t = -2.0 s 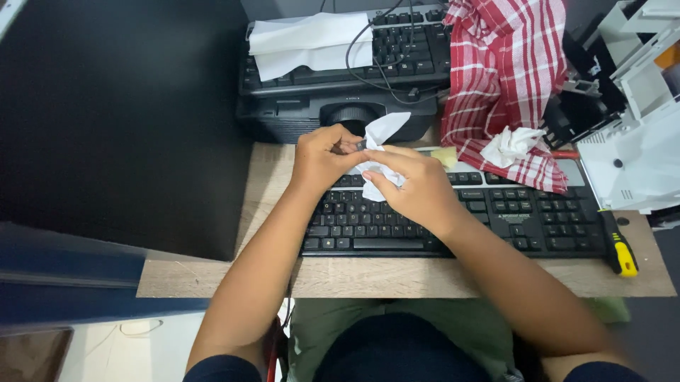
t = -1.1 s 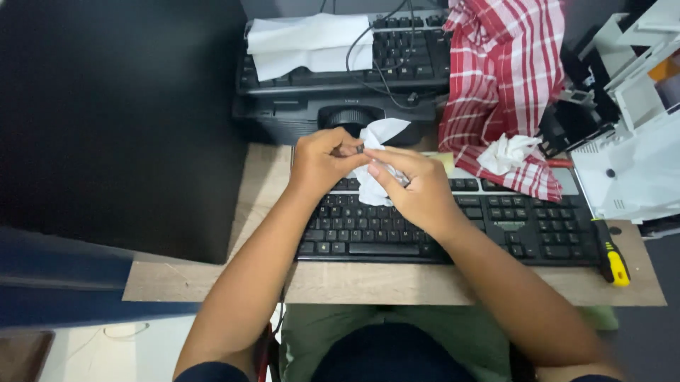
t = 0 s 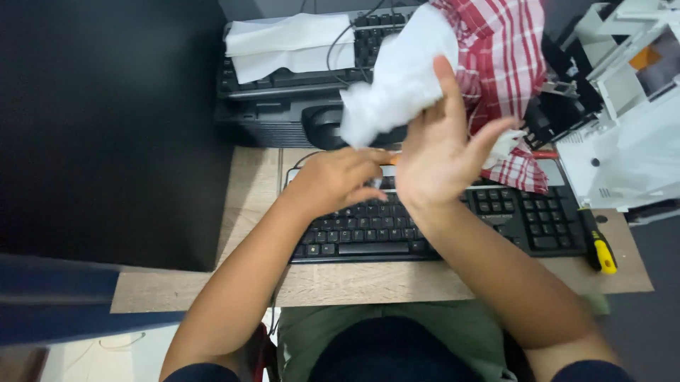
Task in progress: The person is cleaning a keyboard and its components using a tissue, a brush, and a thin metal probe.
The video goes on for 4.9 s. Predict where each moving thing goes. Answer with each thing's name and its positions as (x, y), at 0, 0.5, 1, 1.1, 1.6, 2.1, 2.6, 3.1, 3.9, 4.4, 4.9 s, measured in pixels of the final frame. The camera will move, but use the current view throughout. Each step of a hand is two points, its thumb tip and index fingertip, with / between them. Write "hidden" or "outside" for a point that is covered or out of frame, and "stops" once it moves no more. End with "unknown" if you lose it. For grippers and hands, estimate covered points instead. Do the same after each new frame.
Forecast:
white tissue sheet: (402, 76) (370, 60) (389, 120) (374, 116) (366, 137) (368, 136) (368, 139) (366, 140) (369, 152) (373, 159) (378, 168)
black keycap: (375, 183) (365, 168) (355, 152) (354, 147) (346, 148) (349, 143) (354, 147) (356, 151) (351, 149) (357, 151) (367, 150)
left hand: (386, 199)/(377, 176) (398, 205)/(377, 191) (367, 158)/(351, 146) (364, 154)/(346, 142) (363, 149)/(346, 141) (360, 146)/(350, 136) (361, 151)/(351, 142) (363, 155)/(353, 148) (360, 151)/(347, 148) (365, 155)/(350, 151) (366, 158)/(367, 144)
right hand: (512, 129)/(439, 63) (470, 134)/(412, 27) (399, 144)/(396, 112) (371, 167)/(370, 141) (360, 176)/(354, 149) (362, 172)/(357, 145) (359, 176)/(357, 144) (358, 178)/(357, 144) (358, 178)/(356, 148) (358, 179)/(359, 147) (370, 156)/(370, 136)

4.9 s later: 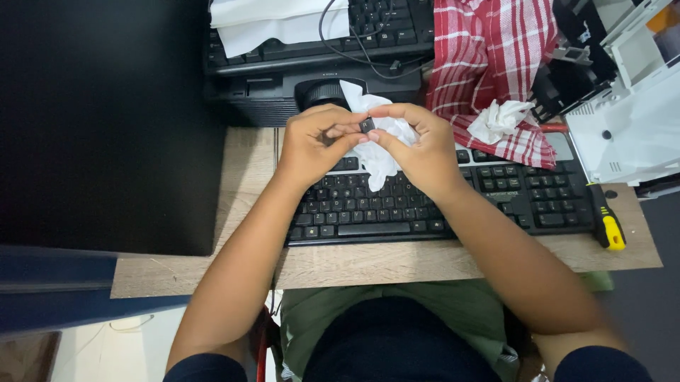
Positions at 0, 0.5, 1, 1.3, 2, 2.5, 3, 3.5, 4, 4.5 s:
right hand: (370, 132)/(370, 111) (368, 127)/(367, 113) (385, 115)/(376, 107) (374, 131)/(363, 123) (381, 129)/(372, 122) (382, 129)/(373, 119) (373, 129)/(364, 120) (376, 126)/(366, 119) (378, 125)/(367, 120) (388, 119)/(384, 110)

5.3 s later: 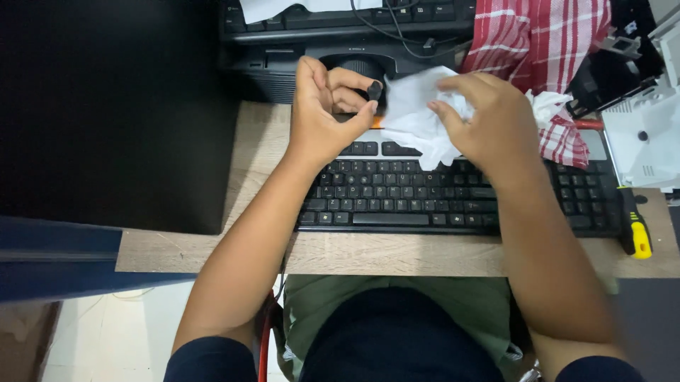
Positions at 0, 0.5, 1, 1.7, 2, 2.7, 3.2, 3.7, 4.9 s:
white tissue sheet: (420, 117) (460, 100) (460, 100) (460, 100) (460, 100) (460, 100) (469, 115) (463, 125) (463, 125)
black keycap: (374, 91) (393, 119) (399, 115) (394, 119) (393, 127) (414, 121) (436, 129) (430, 47) (398, 120)
orange-handled brush: (378, 123) (378, 123) (378, 123) (378, 123) (378, 123) (378, 123) (410, 133) (400, 135) (400, 135)
left hand: (373, 105)/(327, 88) (388, 128)/(371, 95) (306, 92)/(315, 109) (300, 95)/(306, 110) (308, 75)/(327, 114) (387, 295)/(378, 281) (362, 288)/(327, 255) (360, 285)/(331, 243) (365, 117)/(376, 114)
right hand: (433, 104)/(442, 81) (390, 124)/(400, 110) (402, 122)/(405, 108) (397, 127)/(400, 112) (398, 135)/(400, 123) (417, 136)/(415, 120) (443, 139)/(437, 125) (428, 53)/(437, 44) (388, 137)/(413, 85)

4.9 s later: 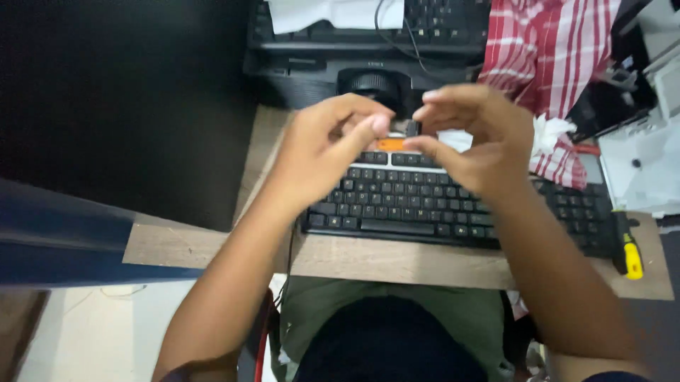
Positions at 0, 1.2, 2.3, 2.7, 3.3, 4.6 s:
black keycap: (412, 128) (356, 186) (357, 187) (355, 185) (358, 185) hidden
left hand: (384, 124)/(392, 122) (334, 101)/(342, 100) (341, 105)/(345, 95) (345, 108)/(347, 99) (342, 105)/(346, 100) (351, 110)/(351, 110)
right hand: (401, 144)/(429, 97) (352, 192)/(356, 188) (360, 188)/(358, 187) (363, 200)/(355, 190) (364, 200)/(355, 189) (381, 200)/(359, 176)

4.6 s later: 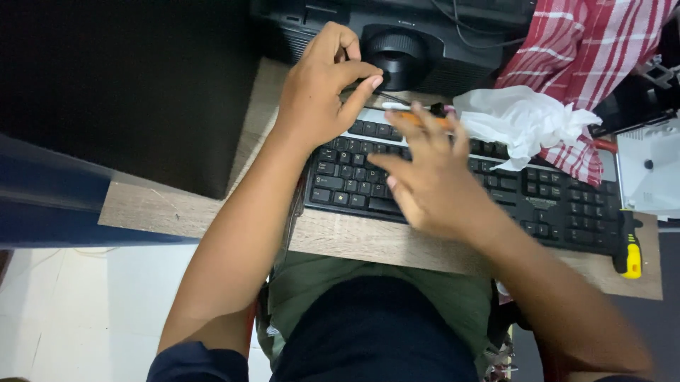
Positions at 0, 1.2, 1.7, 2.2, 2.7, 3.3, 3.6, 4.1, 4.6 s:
left hand: (377, 74)/(376, 74) (358, 54)/(366, 44) (360, 59)/(362, 43) (366, 84)/(349, 88) (356, 69)/(327, 95) (362, 69)/(333, 93) (363, 70)/(336, 91) (363, 75)/(338, 95) (356, 66)/(335, 83)
right hand: (394, 180)/(373, 151) (383, 173)/(371, 163) (292, 212)/(294, 213) (387, 157)/(367, 133) (470, 121)/(428, 111) (448, 120)/(431, 112) (458, 80)/(450, 70) (467, 41)/(476, 5) (394, 111)/(374, 114)

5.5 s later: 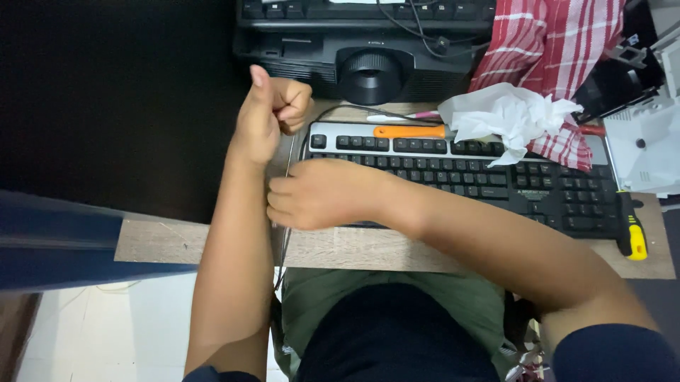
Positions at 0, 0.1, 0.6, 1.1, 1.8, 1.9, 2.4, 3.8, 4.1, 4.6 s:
thin metal probe with red handle: (290, 168) (290, 192) (461, 267) (513, 249) (522, 209) (523, 190) (497, 193) (490, 236) (489, 244) (470, 264)
left hand: (258, 75)/(280, 118) (256, 78)/(280, 120) (367, 136)/(347, 141) (390, 190)/(398, 145) (391, 190)/(395, 165) (391, 191)/(395, 168) (390, 194)/(401, 177) stops
right hand: (282, 202)/(281, 209) (292, 239)/(285, 232) (502, 349)/(522, 342) (553, 274)/(582, 267) (560, 229)/(588, 204) (567, 208)/(585, 181) (541, 226)/(513, 187) (525, 264)/(527, 278) (517, 265)/(503, 291) (494, 314)/(497, 320)

